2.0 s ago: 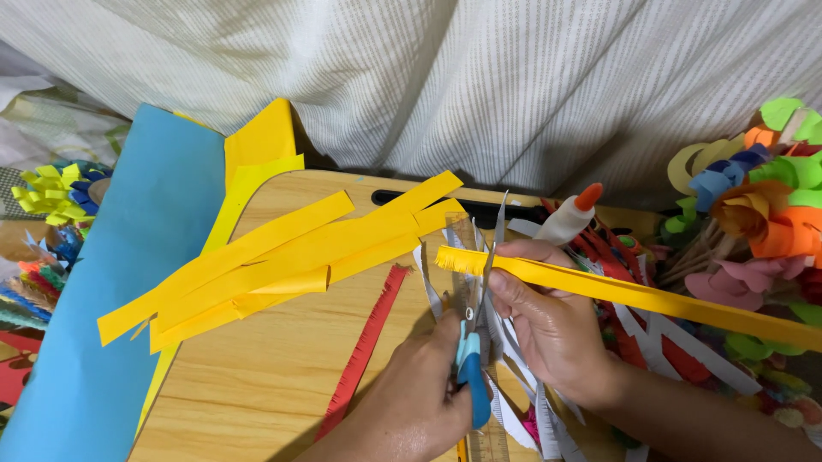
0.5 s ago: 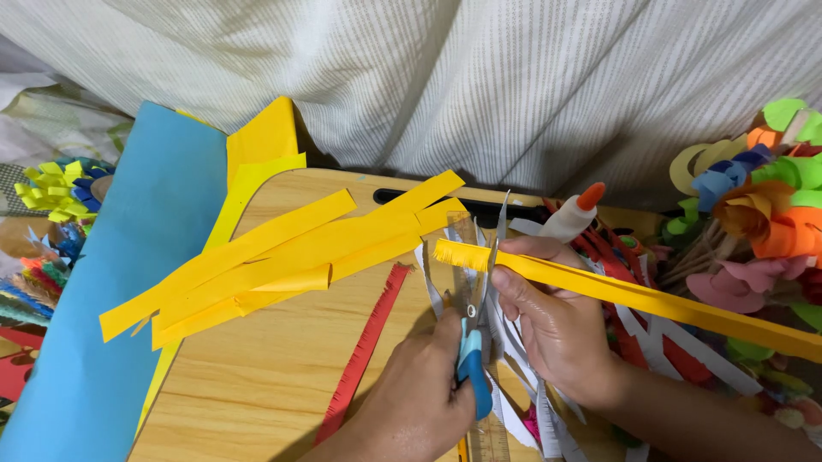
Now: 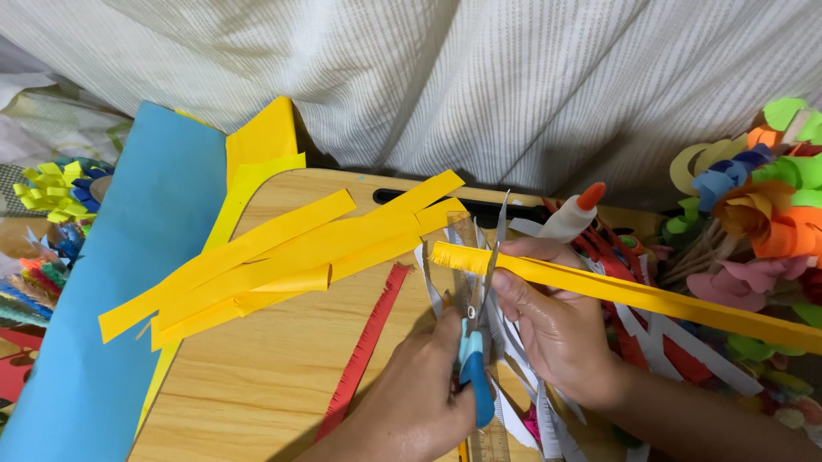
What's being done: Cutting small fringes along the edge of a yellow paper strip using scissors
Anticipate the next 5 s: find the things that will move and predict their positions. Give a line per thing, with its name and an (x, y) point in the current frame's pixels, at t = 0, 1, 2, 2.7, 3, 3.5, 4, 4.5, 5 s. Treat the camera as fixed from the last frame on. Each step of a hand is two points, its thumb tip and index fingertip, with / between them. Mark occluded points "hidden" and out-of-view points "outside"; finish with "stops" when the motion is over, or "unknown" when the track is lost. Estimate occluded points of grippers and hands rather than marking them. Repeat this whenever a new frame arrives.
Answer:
blue-handled scissors: (471, 334) (474, 334) (473, 333) (473, 334) (472, 334) (474, 333) (375, 302) (370, 305) (365, 314)
folded yellow paper strip with fringe: (629, 294) (627, 289) (625, 288) (621, 284) (621, 285) (618, 281) (632, 269) (612, 271) (596, 280)
left hand: (472, 376)/(476, 337) (481, 377)/(489, 321) (467, 377)/(469, 354) (477, 374)/(482, 344) (477, 379)/(479, 345) (479, 375)/(492, 330) (337, 343)/(356, 313) (331, 326)/(363, 282) (321, 332)/(380, 296)
right hand: (499, 281)/(511, 253) (500, 281)/(510, 254) (499, 277)/(512, 251) (499, 277)/(509, 251) (497, 279)/(509, 253) (497, 277)/(509, 252) (513, 249)/(520, 227) (500, 267)/(502, 244) (482, 281)/(480, 260)

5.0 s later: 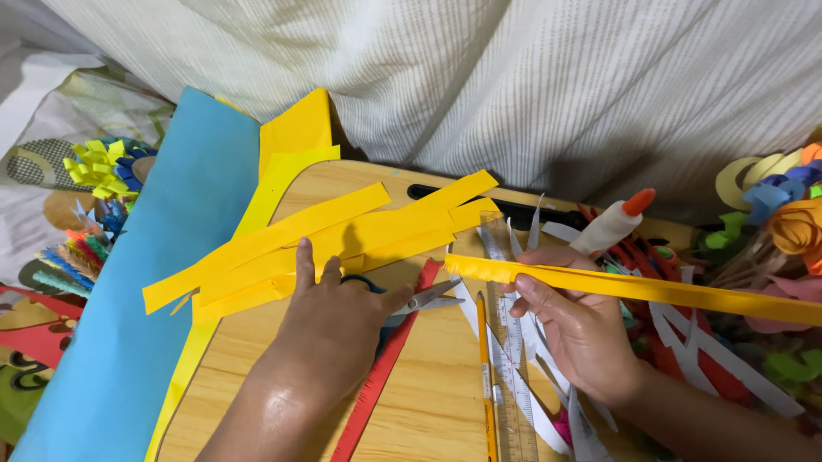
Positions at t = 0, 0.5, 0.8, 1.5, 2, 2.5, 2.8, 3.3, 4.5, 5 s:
blue-handled scissors: (401, 308) (375, 306) stops
folded yellow paper strip with fringe: (642, 289) (636, 278) (623, 209) (532, 182) (497, 185) (501, 187) (487, 196) (484, 194) (453, 242) (453, 238)
left hand: (357, 323)/(413, 292) (464, 295)/(469, 297) (488, 324)/(484, 337) (485, 311)/(475, 323) (477, 299)/(466, 312) (480, 305)/(469, 317) (478, 299)/(467, 313) (479, 297)/(468, 312) (476, 296)/(461, 316) (478, 299)/(470, 323)
right hand: (521, 283)/(521, 261) (497, 314)/(494, 277) (493, 320)/(483, 285) (491, 317)/(474, 265) (494, 301)/(476, 254) (491, 305)/(477, 263) (494, 297)/(480, 256) (493, 301)/(479, 255) (499, 293)/(482, 245) (487, 307)/(483, 244)

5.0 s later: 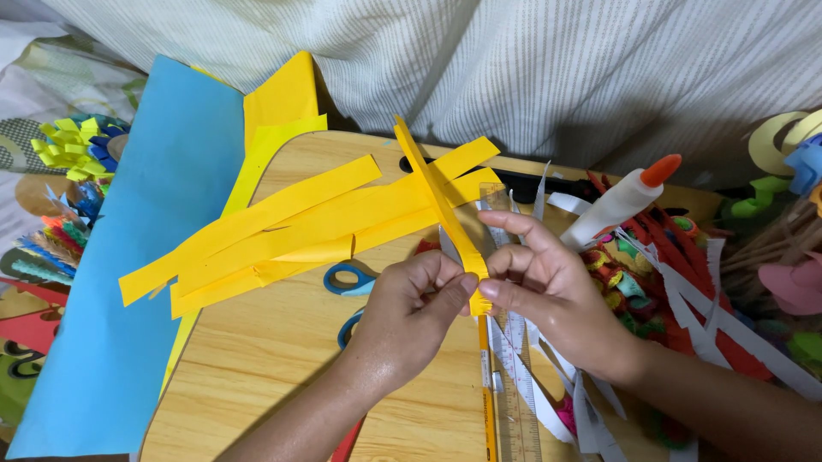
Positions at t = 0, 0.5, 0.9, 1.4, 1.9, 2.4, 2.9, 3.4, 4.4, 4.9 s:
folded yellow paper strip with fringe: (444, 213) (442, 211) (441, 211) (436, 205) (437, 206) (435, 206) (432, 207) (430, 206) (569, 155) (648, 234)
left hand: (474, 280)/(464, 305) (475, 280)/(466, 303) (474, 278)/(466, 304) (473, 281)/(463, 304) (474, 282)/(463, 305) (476, 282)/(467, 304) (474, 283)/(462, 307) (472, 282)/(463, 304) (463, 320)/(463, 329) (424, 259)/(412, 273)
right hand: (483, 289)/(478, 218) (496, 273)/(480, 218) (487, 283)/(478, 217) (483, 290)/(478, 218) (497, 280)/(478, 218) (489, 285)/(477, 218) (479, 299)/(479, 217) (493, 289)/(482, 216) (537, 255)/(521, 214) (510, 277)/(510, 260)

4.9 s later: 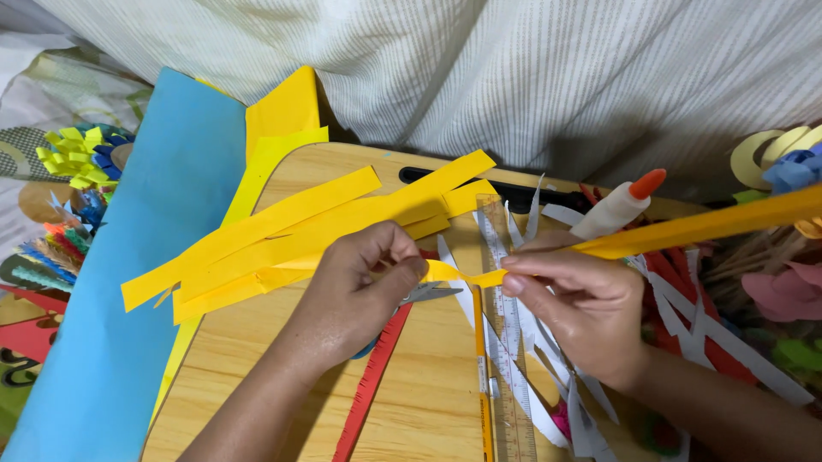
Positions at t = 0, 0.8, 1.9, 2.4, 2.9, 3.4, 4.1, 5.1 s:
blue-handled scissors: (411, 296) (411, 296) (400, 293) (394, 297) (407, 291) (487, 318) (494, 314) (495, 313)
folded yellow paper strip with fringe: (636, 241) (626, 305) (632, 277) (639, 277) (640, 270) (659, 276) (644, 294) (640, 294)
left hand: (423, 265)/(412, 278) (462, 297)/(459, 305) (363, 320)/(384, 304) (353, 313)/(374, 297) (387, 351)/(392, 292) (478, 379)/(475, 336) (492, 372)/(488, 326) (488, 370)/(489, 328)
right hand: (506, 282)/(506, 266) (465, 349)/(462, 259) (525, 246)/(516, 223) (530, 243)/(522, 224) (538, 234)/(538, 217) (561, 230)/(568, 210) (536, 266)/(546, 244) (535, 269)/(543, 248)

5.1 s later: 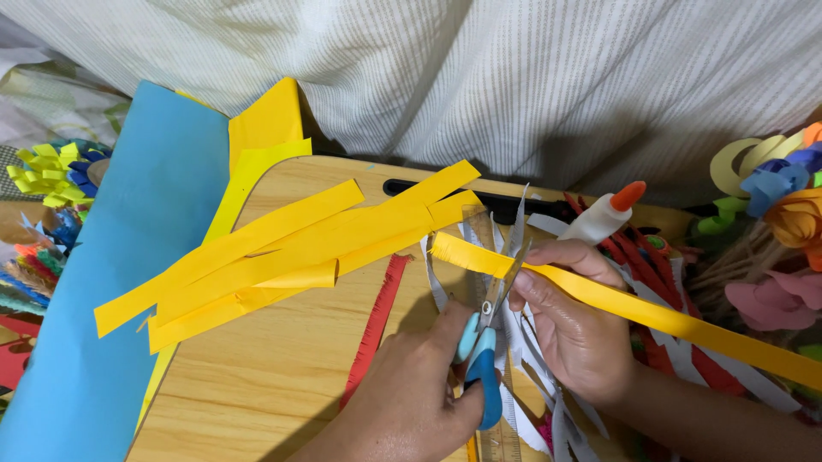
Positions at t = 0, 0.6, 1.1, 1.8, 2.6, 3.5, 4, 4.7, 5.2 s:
left hand: (477, 386)/(477, 342) (481, 387)/(470, 355) (478, 379)/(481, 343) (484, 382)/(487, 345) (482, 385)/(487, 340) (485, 383)/(497, 328) (481, 382)/(486, 344) (480, 385)/(488, 336) (484, 384)/(497, 334)

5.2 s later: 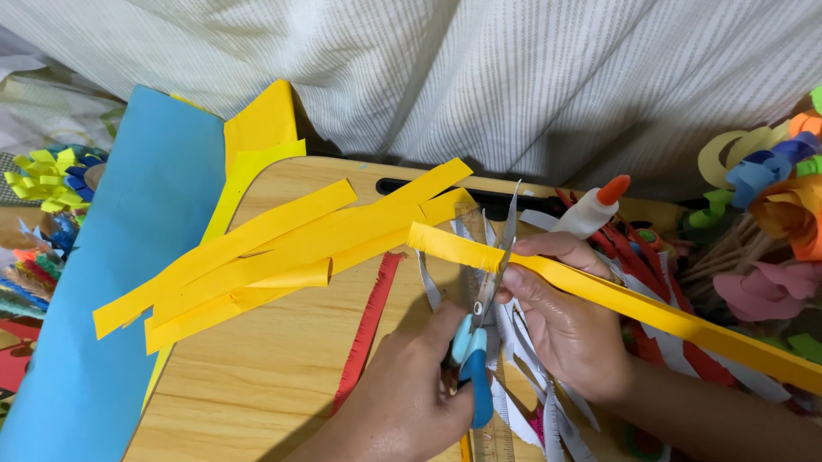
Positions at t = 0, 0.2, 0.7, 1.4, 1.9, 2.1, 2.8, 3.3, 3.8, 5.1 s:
left hand: (474, 379)/(488, 330) (467, 375)/(473, 335) (468, 377)/(478, 333) (468, 377)/(473, 334) (470, 373)/(471, 338) (475, 379)/(479, 336) (475, 379)/(482, 325) (472, 376)/(482, 321) (468, 374)/(472, 334) (471, 375)/(482, 331)

